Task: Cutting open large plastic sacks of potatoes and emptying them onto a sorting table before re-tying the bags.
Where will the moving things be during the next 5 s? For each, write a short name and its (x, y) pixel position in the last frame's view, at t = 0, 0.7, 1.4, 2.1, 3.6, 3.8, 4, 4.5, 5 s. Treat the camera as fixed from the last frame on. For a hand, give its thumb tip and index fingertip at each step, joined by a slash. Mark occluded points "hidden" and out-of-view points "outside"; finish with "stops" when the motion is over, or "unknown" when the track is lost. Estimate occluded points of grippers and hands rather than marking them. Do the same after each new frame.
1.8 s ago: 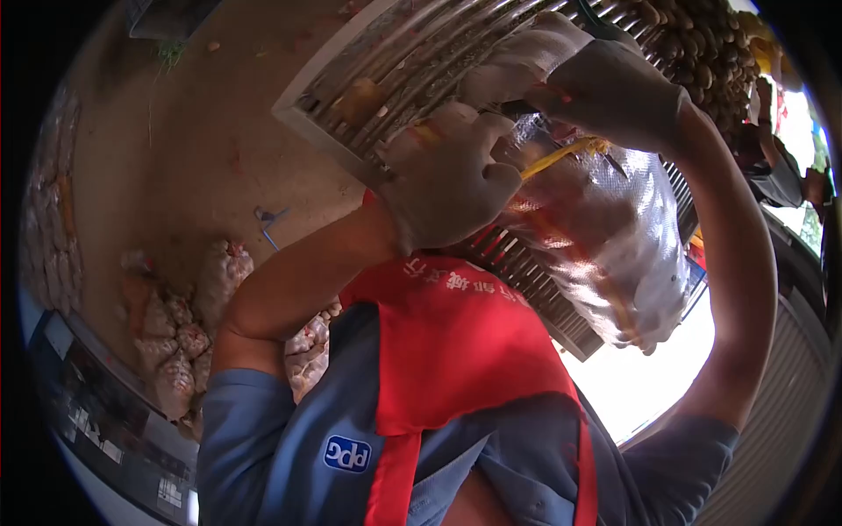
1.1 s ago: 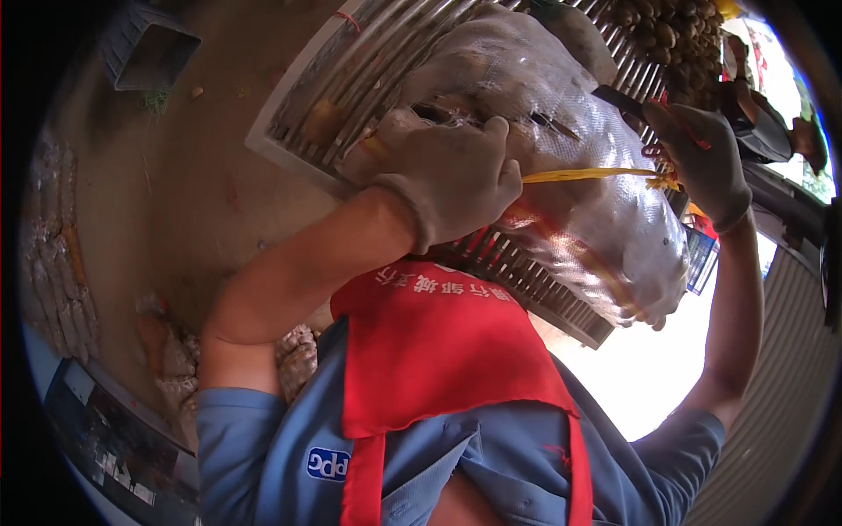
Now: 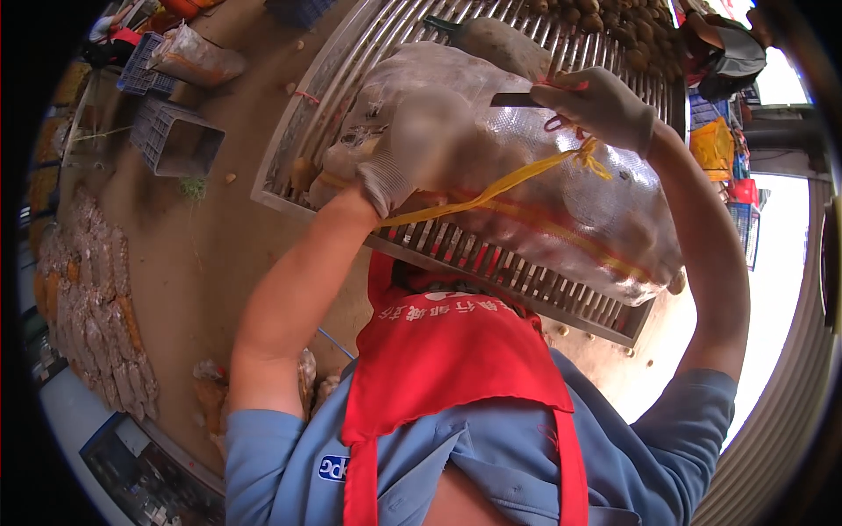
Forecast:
large translucent woven sack of potatoes: (507, 168) (498, 167) (491, 159) (501, 164) (517, 165) (514, 166) (510, 173) (519, 191) (498, 176)
knife with yellow cord: (524, 100) (474, 112) (520, 99) (629, 125) (602, 148) (588, 140) (597, 134) (535, 131) (535, 143)
left hand: (452, 126)/(454, 133) (464, 144)/(460, 150) (467, 146)/(458, 153) (486, 148)/(466, 140) (502, 175)/(473, 193) (494, 168)/(470, 187) (477, 181)/(458, 184) (478, 178)/(463, 200) (486, 187)/(466, 195)
right hand: (536, 96)/(548, 110) (483, 107)/(511, 104) (513, 104)/(542, 112) (642, 120)/(645, 156) (610, 154)/(596, 172) (595, 149)/(582, 165) (607, 135)/(590, 145) (549, 130)/(545, 143) (540, 146)/(553, 146)

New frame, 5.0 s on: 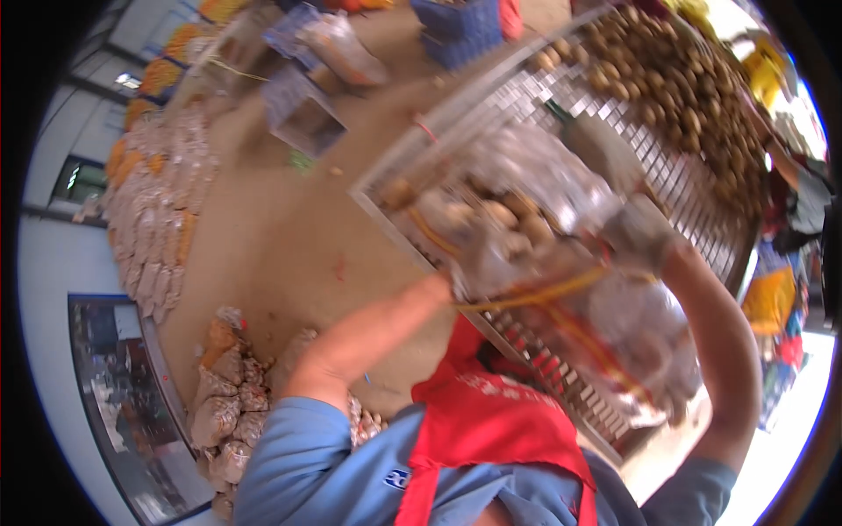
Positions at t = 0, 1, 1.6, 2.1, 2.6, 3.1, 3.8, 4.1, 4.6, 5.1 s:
large translucent woven sack of potatoes: (553, 256) (585, 268) (587, 272) (591, 275) (584, 272) (573, 284) (570, 284) (576, 274) (567, 277) (564, 281)
knife with yellow cord: (595, 239) (685, 321) (683, 322) (689, 308) (689, 312) (682, 286) (593, 248) (671, 252) (602, 255) (635, 270)
left hand: (539, 262)/(521, 264) (561, 248)/(550, 225) (553, 253)/(538, 259) (569, 258)/(540, 264) (552, 259)/(541, 274) (549, 264)/(539, 276) (552, 276)/(543, 273) (563, 283)/(553, 283) (564, 281)/(544, 280) (559, 301)/(550, 301)
right hand: (598, 243)/(609, 247) (694, 330)/(687, 356) (691, 332)/(680, 353) (697, 316)/(679, 329) (695, 324)/(679, 336) (692, 291)/(682, 315) (605, 248)/(623, 257) (682, 262)/(692, 274) (611, 261)/(632, 274) (644, 273)/(671, 284)

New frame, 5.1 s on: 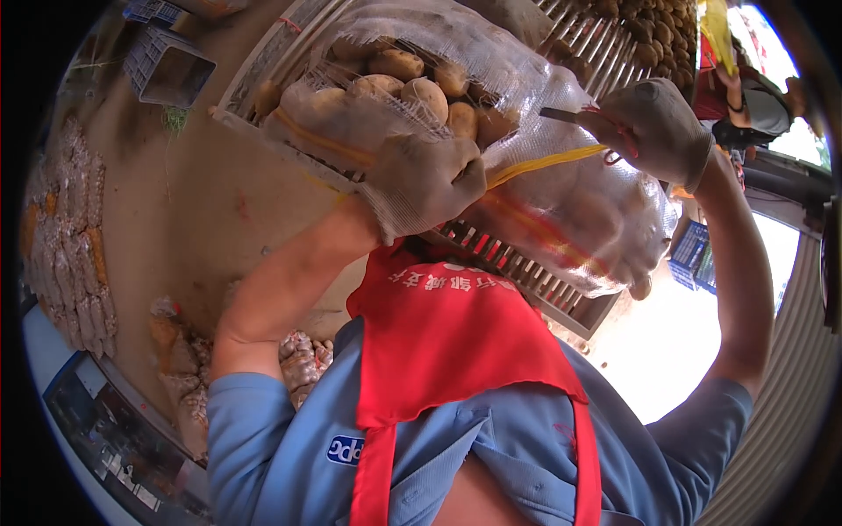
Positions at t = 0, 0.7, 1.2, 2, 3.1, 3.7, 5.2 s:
large translucent woven sack of potatoes: (480, 138) (512, 149) (511, 153) (505, 150) (510, 150) (525, 163) (521, 147)
knife with yellow cord: (568, 117) (638, 183) (593, 146) (526, 136) (562, 159) (648, 181) (571, 181)
left hand: (478, 163)/(467, 165) (501, 148)/(471, 137) (503, 158)/(470, 153) (503, 166)/(487, 159) (505, 186)/(498, 185) (547, 192)/(514, 180) (543, 213)/(531, 208)
right hand: (581, 119)/(616, 134) (654, 188)/(654, 206) (611, 153)/(609, 160) (547, 127)/(564, 130) (579, 163)/(595, 163) (662, 192)/(667, 199) (593, 188)/(597, 183)

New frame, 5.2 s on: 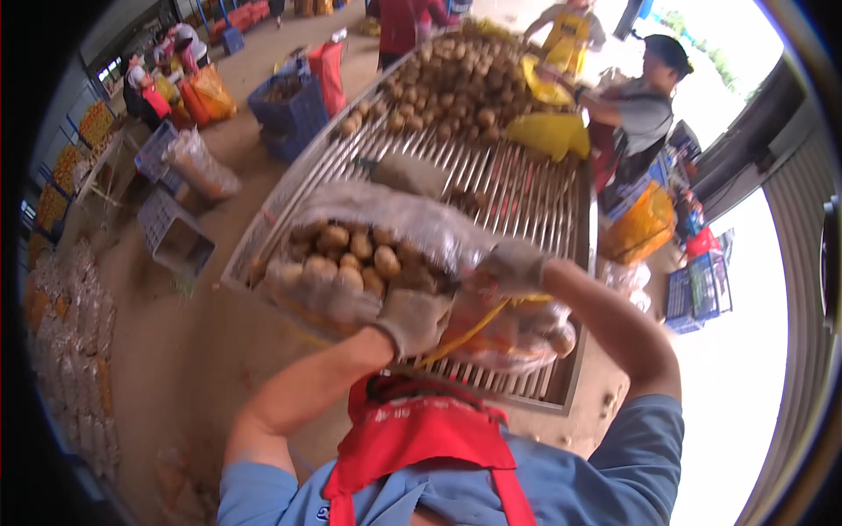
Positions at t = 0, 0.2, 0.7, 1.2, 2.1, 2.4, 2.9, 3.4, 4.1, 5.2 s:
large translucent woven sack of potatoes: (414, 272) (412, 276) (423, 276) (422, 284) (424, 297) (428, 298) (441, 293) (437, 296) (442, 298) (444, 303)
knife with yellow cord: (460, 283) (460, 286) (554, 262) (551, 270) (500, 287) (529, 291) (529, 288) (580, 289) (521, 318) (561, 345)
left hand: (447, 314)/(439, 314) (445, 321)/(438, 320) (460, 323)/(442, 321) (482, 320)/(468, 327) (474, 334)/(471, 329) (470, 345)/(465, 340) (489, 329)/(478, 329) (485, 356)/(479, 354) (493, 350)/(491, 346) (500, 384)/(499, 381)
right hand: (475, 279)/(486, 276) (471, 289)/(490, 286) (564, 269)/(577, 277) (553, 272)/(564, 287) (511, 285)/(535, 281) (536, 290)/(554, 288) (542, 291)/(558, 289) (584, 289)/(594, 292) (533, 319)/(552, 316) (563, 342)/(590, 344)

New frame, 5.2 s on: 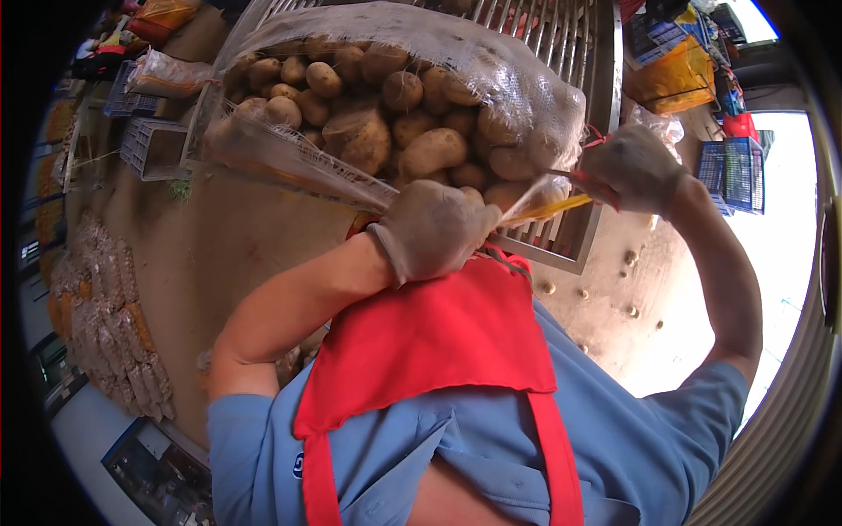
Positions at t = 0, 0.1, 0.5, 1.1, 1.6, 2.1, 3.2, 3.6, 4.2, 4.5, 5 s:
large translucent woven sack of potatoes: (395, 112) (399, 112) (410, 116) (410, 111) (423, 116) (408, 111) (357, 93) (373, 55) outside stops
knife with yellow cord: (572, 175) (608, 170) (547, 177) (569, 177) (608, 199) (634, 177) (592, 222) (606, 160) (613, 82) (542, 104) (383, 9)
left hand: (482, 222)/(483, 217) (477, 236)/(480, 229) (481, 232)/(488, 223) (515, 216)/(503, 208) (511, 228)/(498, 223) (496, 229)/(486, 226) (250, 126)/(238, 110) (262, 71)/(258, 54) (255, 56)/(262, 51) (198, 115)/(209, 110) (288, 203)/(311, 202)
right hand: (574, 171)/(613, 182) (609, 176)/(641, 192) (566, 189)/(600, 188) (576, 188)/(606, 191) (613, 208)/(639, 214) (632, 187)/(642, 201) (587, 221)/(595, 214) (597, 160)/(601, 159) (623, 95)/(608, 89) (582, 99)/(564, 101) outside/(392, 5)

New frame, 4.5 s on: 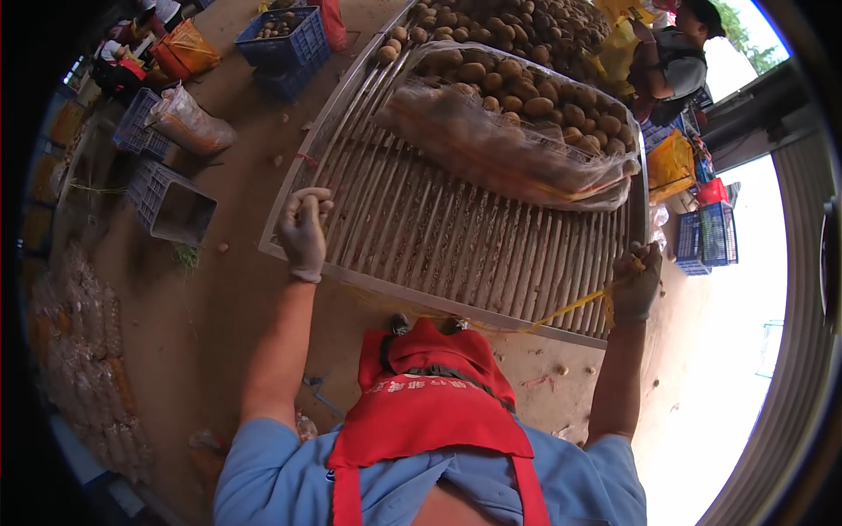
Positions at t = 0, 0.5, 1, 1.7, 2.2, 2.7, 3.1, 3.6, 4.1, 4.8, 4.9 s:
knife with yellow cord: (642, 252) (611, 198) (429, 181) (387, 191) (387, 191) hidden hidden hidden hidden hidden hidden
left hand: (313, 199)/(328, 196) (455, 321)/(464, 319) (329, 333)/(330, 327) (355, 339)/(340, 329) (324, 400)/(324, 396) (363, 478)/(370, 474) (365, 460)/(368, 455) (334, 437)/(335, 430) (308, 455)/(308, 452) (251, 432)/(250, 425) (244, 430)/(244, 422)
right hand: (656, 244)/(647, 247) (614, 185)/(603, 187) (439, 188)/(430, 192) (460, 281)/(452, 283) (366, 350)/(364, 356) (288, 413)/(292, 407) (242, 413)/(245, 406) (219, 394)/(223, 386) (187, 370)/(189, 372) (203, 484)/(204, 478) (202, 483)/(203, 477)

